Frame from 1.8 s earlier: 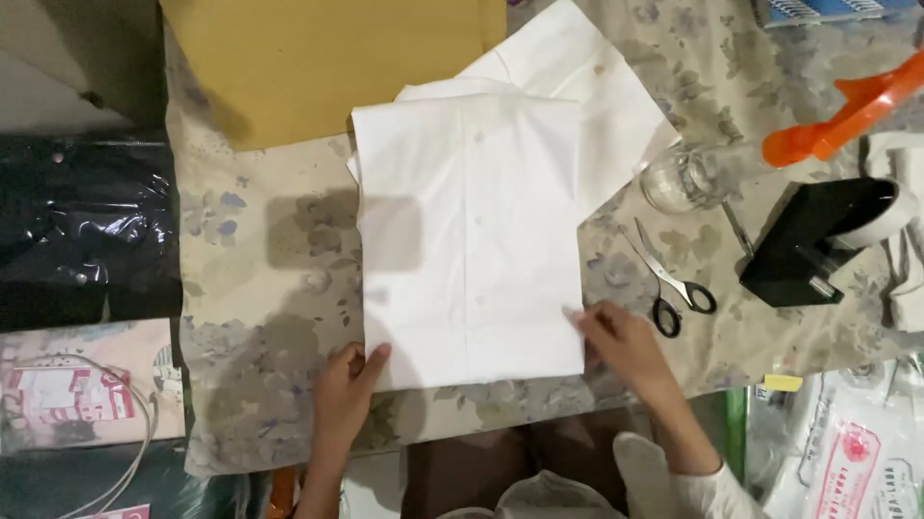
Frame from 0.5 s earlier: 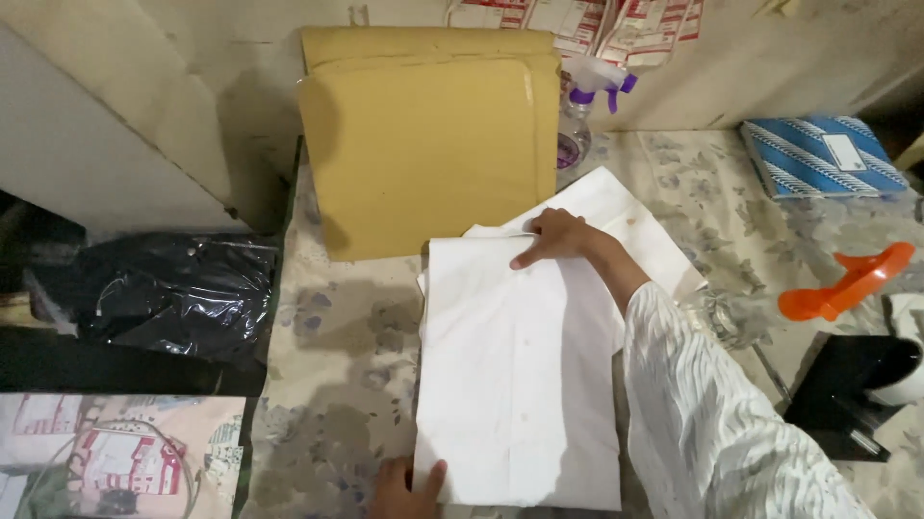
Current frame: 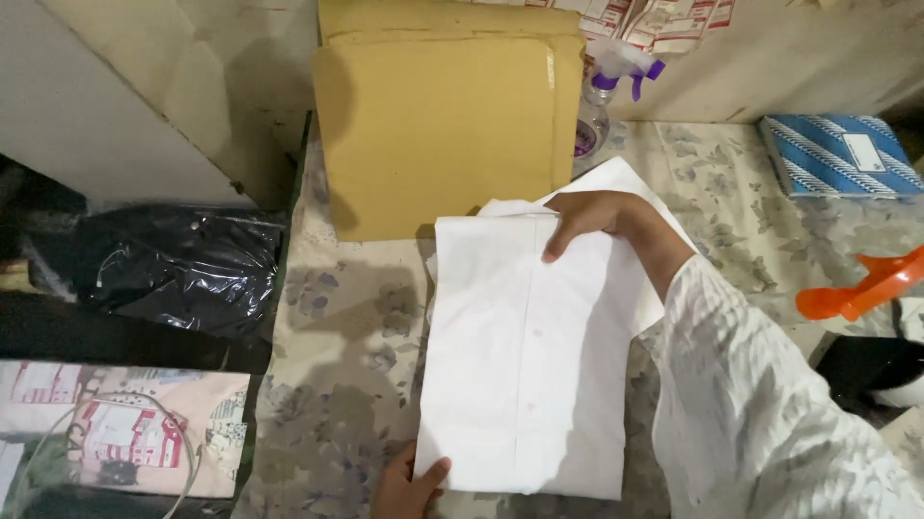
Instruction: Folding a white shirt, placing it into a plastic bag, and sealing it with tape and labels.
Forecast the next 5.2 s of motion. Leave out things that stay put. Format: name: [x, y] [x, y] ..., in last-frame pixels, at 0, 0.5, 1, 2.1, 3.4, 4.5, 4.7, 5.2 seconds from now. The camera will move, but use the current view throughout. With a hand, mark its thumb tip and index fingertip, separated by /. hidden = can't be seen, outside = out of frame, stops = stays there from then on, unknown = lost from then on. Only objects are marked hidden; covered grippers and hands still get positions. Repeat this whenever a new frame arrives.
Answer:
folded white shirt with white buttons: [527, 353] [472, 456] [465, 452] [461, 424] hidden hidden hidden hidden
folded white Zara shirt with tan buttons: [635, 202] [635, 202] [635, 202] [585, 268] [447, 455] [465, 452] [476, 471] outside
left hand: [446, 447]/[436, 444] [301, 362]/[285, 351] [319, 408]/[298, 397] [437, 352]/[420, 317] [340, 400]/[290, 386] outside outside [389, 452]/[386, 415]
right hand: [552, 262]/[537, 249] outside/[570, 494] outside [620, 276]/[654, 253] [500, 375]/[492, 338] [553, 438]/[570, 409] [530, 425]/[541, 427] [587, 434]/[569, 370]

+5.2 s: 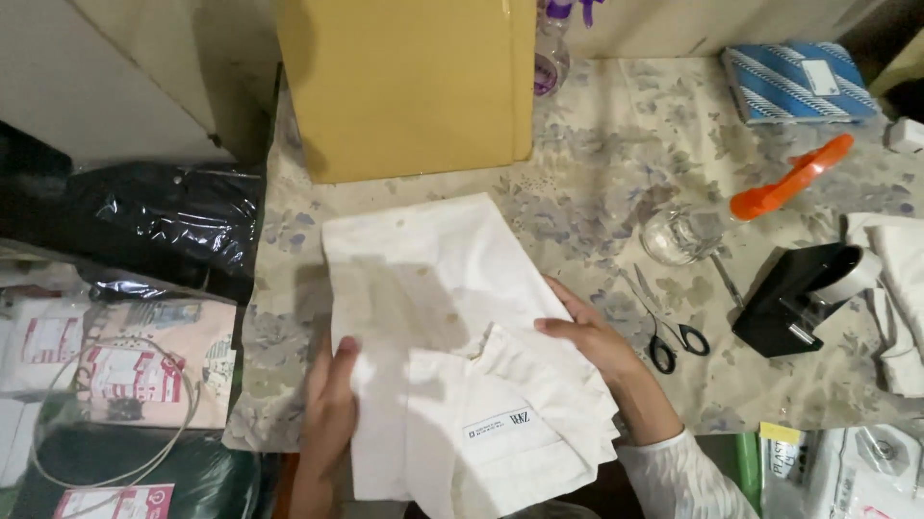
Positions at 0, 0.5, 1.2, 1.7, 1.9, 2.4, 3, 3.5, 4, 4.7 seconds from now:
folded white Zara shirt with tan buttons: [459, 346] [513, 319] outside stops
pack of plastic bags with red label: [881, 497] [881, 497] [881, 497] outside outside outside outside outside outside outside
left hand: [352, 335]/[355, 318] [422, 378]/[409, 371] [536, 249]/[530, 216] unknown
right hand: [535, 325]/[524, 277] [594, 361]/[605, 342] [589, 348]/[593, 327] outside outside outside outside outside outside outside

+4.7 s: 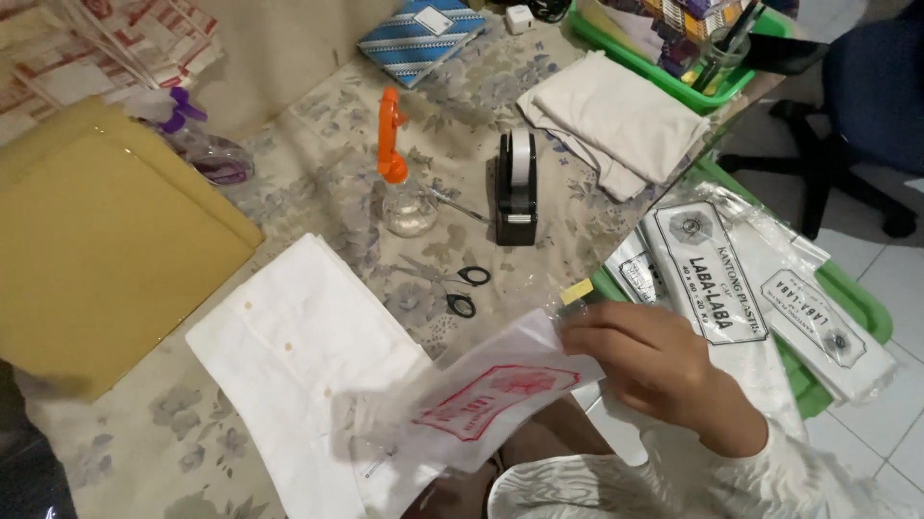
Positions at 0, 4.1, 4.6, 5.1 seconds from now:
pack of plastic bags with red label: [488, 395] [707, 315] stops
clear plastic bag: hidden [383, 386] [233, 381] [341, 417]
right hand: [599, 347]/[572, 343] [479, 429]/[469, 302] [389, 348]/[417, 351] [436, 323]/[454, 339]

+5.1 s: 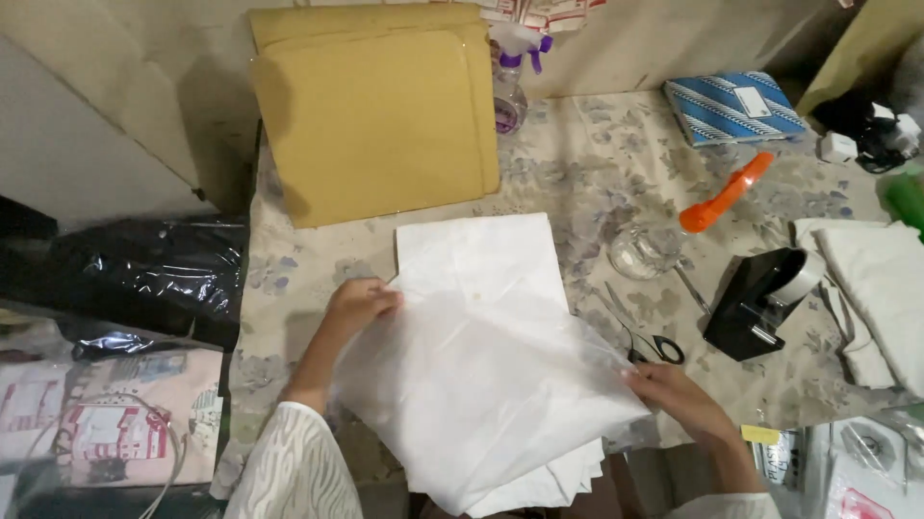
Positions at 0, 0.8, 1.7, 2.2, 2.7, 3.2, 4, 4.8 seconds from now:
clear plastic bag: [484, 389] [440, 266] [466, 307] [470, 310] [470, 345] [491, 341] [475, 395] [415, 272]
left hand: [402, 297]/[385, 311] [534, 372]/[548, 366] [515, 423]/[525, 425] [445, 409]/[448, 401] [530, 467]/[523, 456] [455, 386]/[450, 357] outside/[545, 483] [339, 299]/[338, 310]
right hand: [621, 371]/[624, 395] [556, 338]/[553, 329] [547, 411]/[556, 432] [576, 395]/[590, 443] [536, 440]/[523, 446] [567, 424]/[573, 436] [562, 488]/[607, 430] [599, 278]/[599, 277]

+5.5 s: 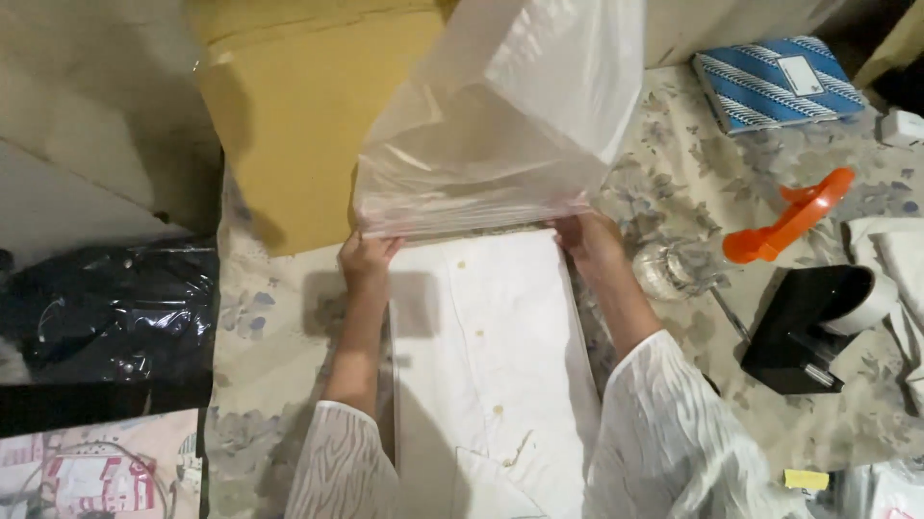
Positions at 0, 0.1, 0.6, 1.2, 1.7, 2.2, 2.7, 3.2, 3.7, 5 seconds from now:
folded white Zara shirt with tan buttons: [488, 378] [488, 378] [488, 378] [488, 378] [503, 372] [478, 365] [490, 376] [498, 379] [507, 394] [509, 380]
clear plastic bag: [498, 130] [502, 137] [489, 173] [492, 200] [486, 211] [492, 206] [494, 221] [490, 268] [494, 290] [493, 246]
left hand: [373, 230]/[372, 231] [379, 234]/[386, 242] [385, 252]/[394, 253] [373, 279]/[378, 285] [490, 281]/[489, 250] [578, 301]/[571, 305] [401, 269]/[390, 275] [411, 376]/[399, 356] [402, 419]/[409, 423] [369, 280]/[380, 270]
right hand: [567, 196]/[560, 208] [557, 209]/[555, 211] [564, 221]/[556, 219] [580, 229]/[566, 234] [540, 275]/[545, 254] [556, 283]/[557, 268] [568, 255]/[562, 256] [564, 328]/[560, 319] [591, 410]/[620, 431] [615, 151]/[616, 155]

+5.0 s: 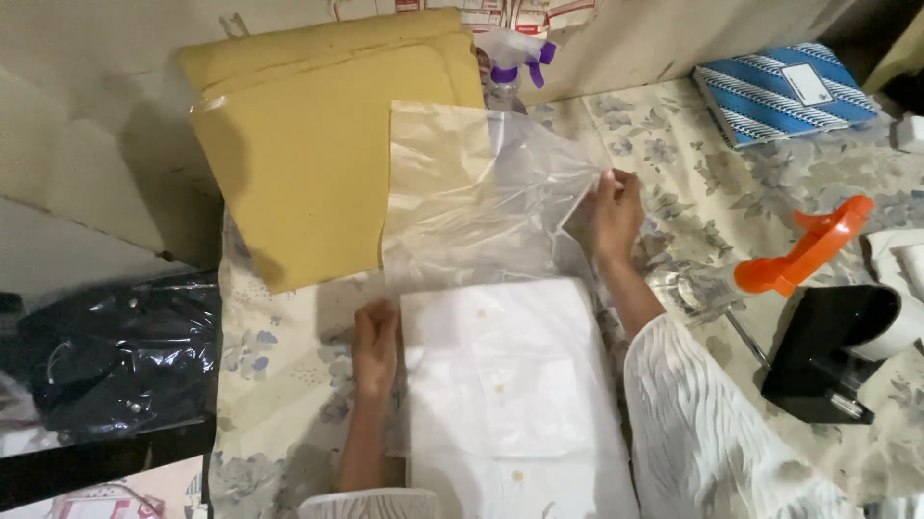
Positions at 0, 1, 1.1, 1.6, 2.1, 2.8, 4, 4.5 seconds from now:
folded white Zara shirt with tan buttons: [513, 411] [514, 449] [509, 428] [504, 431] [488, 397] [517, 418] [448, 343] [462, 362]
clear plastic bag: [491, 274] [487, 328] [480, 307] [481, 323] [477, 321] [484, 322] [462, 411] [473, 442]
left hand: [366, 313]/[377, 302] [408, 505]/[409, 502] [403, 475]/[408, 489] [610, 484]/[606, 436] [617, 484]/[633, 492] [417, 478]/[426, 468] outside outside
right hand: [612, 173]/[613, 175] [610, 511]/[613, 485] [607, 468]/[613, 438] outside/[616, 495] [597, 506]/[607, 473] outside/[584, 498] [562, 442]/[523, 418] [546, 464]/[543, 447]

